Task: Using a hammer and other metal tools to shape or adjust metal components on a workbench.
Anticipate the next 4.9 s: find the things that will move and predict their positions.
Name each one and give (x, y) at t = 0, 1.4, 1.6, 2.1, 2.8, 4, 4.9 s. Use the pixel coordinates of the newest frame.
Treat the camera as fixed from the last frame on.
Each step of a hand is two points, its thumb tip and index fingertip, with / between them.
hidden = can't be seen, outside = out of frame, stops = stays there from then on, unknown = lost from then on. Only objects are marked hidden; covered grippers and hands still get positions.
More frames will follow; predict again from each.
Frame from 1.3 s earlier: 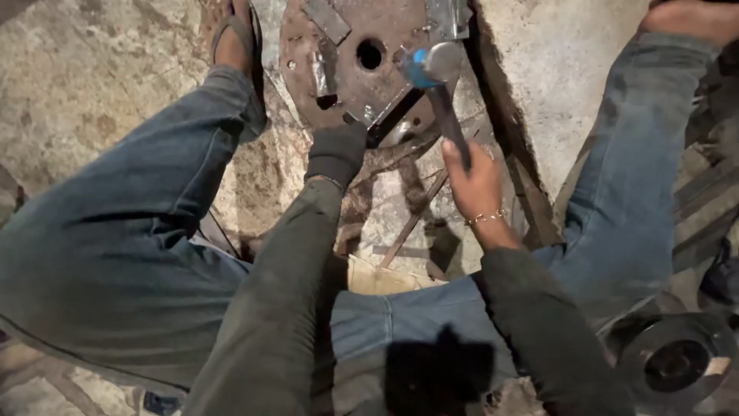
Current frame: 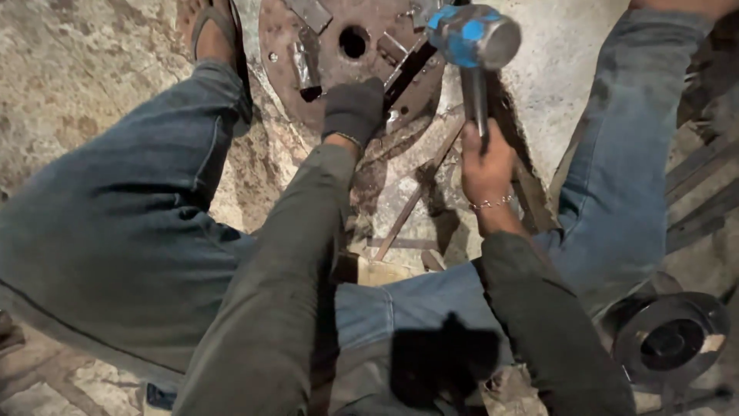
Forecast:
blue-headed hammer: (473, 72) (468, 69) (446, 78) (458, 82) (452, 68) (597, 116) (597, 116)
grey flat metal bar with holes: (403, 64) (389, 73) (390, 80) (394, 91) (380, 83) (475, 138) (523, 138)
left hand: (380, 99)/(373, 96) (366, 114)/(354, 111) (369, 125)/(356, 115) (369, 131)/(360, 125) (333, 129)/(327, 131) (471, 169)/(460, 167) (464, 167)/(456, 145)
right hand: (465, 127)/(467, 138) (456, 118)/(468, 120) (449, 124)/(465, 134) (456, 126)/(469, 129) (447, 109)/(458, 113) (480, 138)/(482, 138) (523, 140)/(521, 144)

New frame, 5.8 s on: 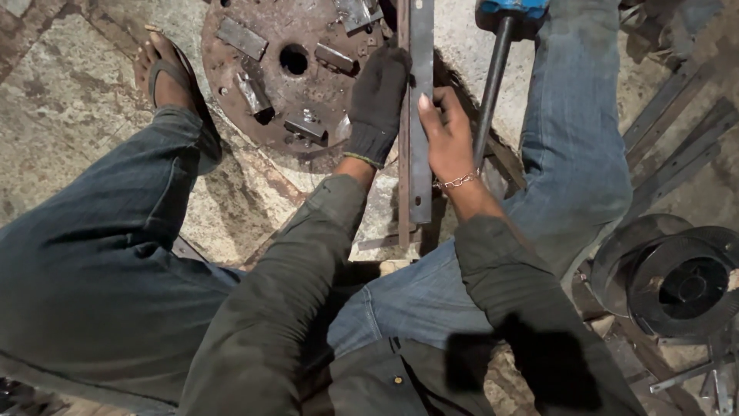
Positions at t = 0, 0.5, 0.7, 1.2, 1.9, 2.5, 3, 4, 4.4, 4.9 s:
grey flat metal bar with holes: (421, 102) (421, 101) (422, 99) (422, 101) (423, 94) (422, 96) (444, 97) (421, 96) stops
right hand: (422, 99)/(422, 106) (423, 97)/(422, 102) (422, 97)/(421, 102) (423, 96)/(421, 103) (414, 102)/(417, 100) (412, 103)/(417, 102) (440, 90)/(443, 77) (418, 98)/(432, 69) (417, 101)/(421, 79) (420, 98)/(422, 79)

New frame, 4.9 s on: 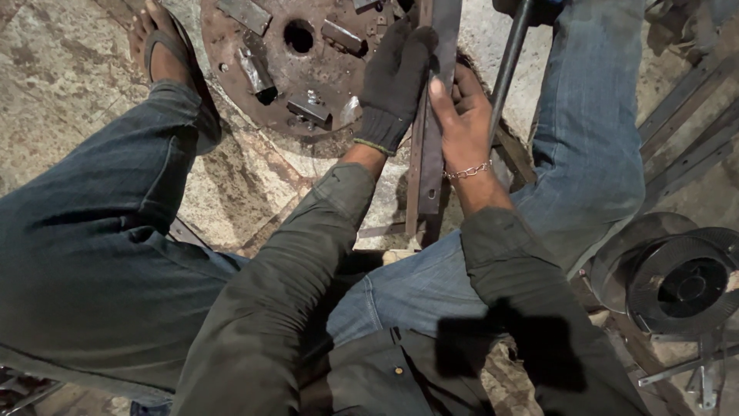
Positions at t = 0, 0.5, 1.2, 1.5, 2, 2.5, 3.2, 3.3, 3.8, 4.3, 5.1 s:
grey flat metal bar with holes: (439, 79) (437, 78) (437, 83) (436, 82) (435, 78) (436, 80) (442, 78) (443, 77) (439, 84) (406, 42) (366, 71)
long rusty metal bar: (418, 110) (416, 109) (418, 112) (417, 111) (418, 106) (414, 109) (409, 115) (410, 113) (411, 117) (398, 143) (362, 151)
left hand: (421, 37)/(424, 26) (415, 41)/(417, 26) (415, 44)/(416, 29) (409, 43)/(416, 32) (407, 43)/(414, 29) (409, 42)/(417, 28) (419, 38)/(416, 15) (419, 39)/(415, 16) (412, 58)/(410, 40) (413, 140)/(396, 130) (348, 114)/(337, 104)
right hand: (434, 85)/(437, 65) (434, 87)/(435, 66) (433, 87)/(435, 65) (435, 86)/(435, 64) (434, 85)/(433, 65) (438, 86)/(433, 69) (445, 85)/(451, 66) (445, 86)/(446, 65) (441, 87)/(441, 70) (427, 93)/(439, 77) (464, 64)/(486, 49)

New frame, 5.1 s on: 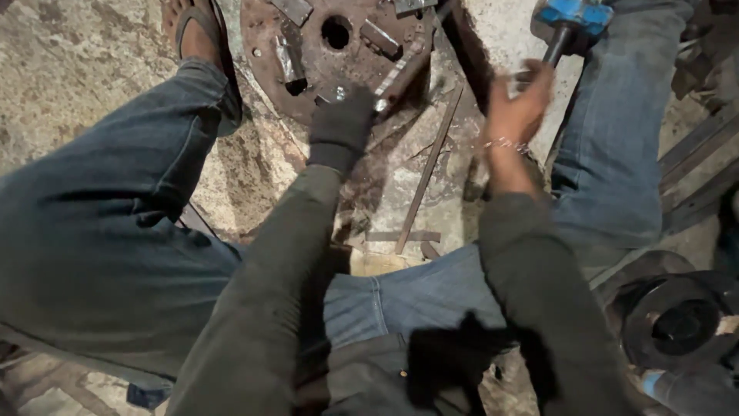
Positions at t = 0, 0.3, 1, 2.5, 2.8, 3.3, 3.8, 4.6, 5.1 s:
blue-headed hammer: (554, 51) (552, 49) (464, 27) (417, 42) (413, 28) (406, 44) (424, 52) (564, 52) (564, 52)
grey flat metal bar with holes: (402, 69) (365, 57) (392, 34) (380, 51) (374, 47) (363, 63) (363, 57) (439, 91) (516, 103)
long rusty metal bar: (430, 169) (430, 169) (430, 169) (430, 169) (430, 169) (430, 169) (430, 169) (430, 169) (466, 160)
left hand: (378, 111)/(367, 100) (347, 102)/(336, 94) (375, 84)/(366, 71) (368, 94)/(361, 84) (356, 95)/(350, 89) (330, 110)/(333, 111) (328, 115)/(329, 111) (427, 134)/(435, 122) (443, 184)/(423, 174)
right hand: (501, 74)/(527, 62) (521, 95)/(553, 87) (461, 83)/(467, 98) (429, 98)/(439, 109) (425, 85)/(438, 84) (418, 91)/(430, 102) (434, 97)/(451, 107) (466, 86)/(478, 84) (532, 104)/(511, 111)

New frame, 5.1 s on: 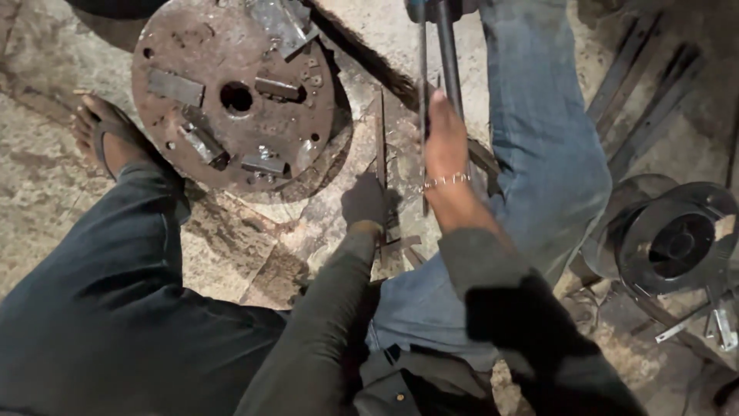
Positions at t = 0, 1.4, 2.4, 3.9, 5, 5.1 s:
grey flat metal bar with holes: (423, 98) (432, 85) (486, 68) (467, 76) (449, 77) (449, 78)
long rusty metal bar: (381, 168) (418, 98) (479, 69) (466, 85) (435, 87) (436, 88)
left hand: (396, 190)/(376, 187) (406, 73)/(397, 33) (450, 78)/(443, 40) (445, 82)/(441, 50) (416, 76)/(408, 38) (417, 76)/(410, 41)
right hand: (435, 94)/(423, 106) (433, 88)/(443, 68) (488, 86)/(493, 63) (478, 87)/(482, 66) (453, 90)/(475, 47) (453, 90)/(475, 48)

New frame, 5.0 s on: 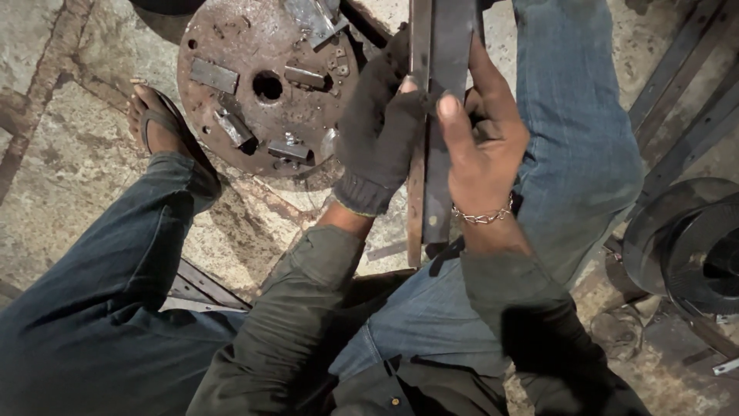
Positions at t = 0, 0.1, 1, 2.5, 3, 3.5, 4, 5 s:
grey flat metal bar with holes: (445, 87) (445, 88) (457, 88) (463, 88) (462, 89) (454, 93) (453, 89) (463, 89)
long rusty metal bar: (418, 104) (419, 105) (429, 105) (437, 106) (435, 110) (434, 108) (437, 109) (442, 114)
left hand: (409, 86)/(403, 44) (410, 86)/(405, 47) (419, 91)/(414, 57) (428, 86)/(426, 54) (428, 87)/(427, 51) (435, 89)/(430, 49) (425, 85)/(425, 40) (432, 85)/(429, 48)
right hand: (447, 102)/(476, 52) (448, 102)/(477, 52) (459, 103)/(486, 51) (476, 95)/(467, 61) (473, 90)/(463, 62) (469, 96)/(473, 63) (458, 98)/(468, 52) (469, 105)/(469, 54)

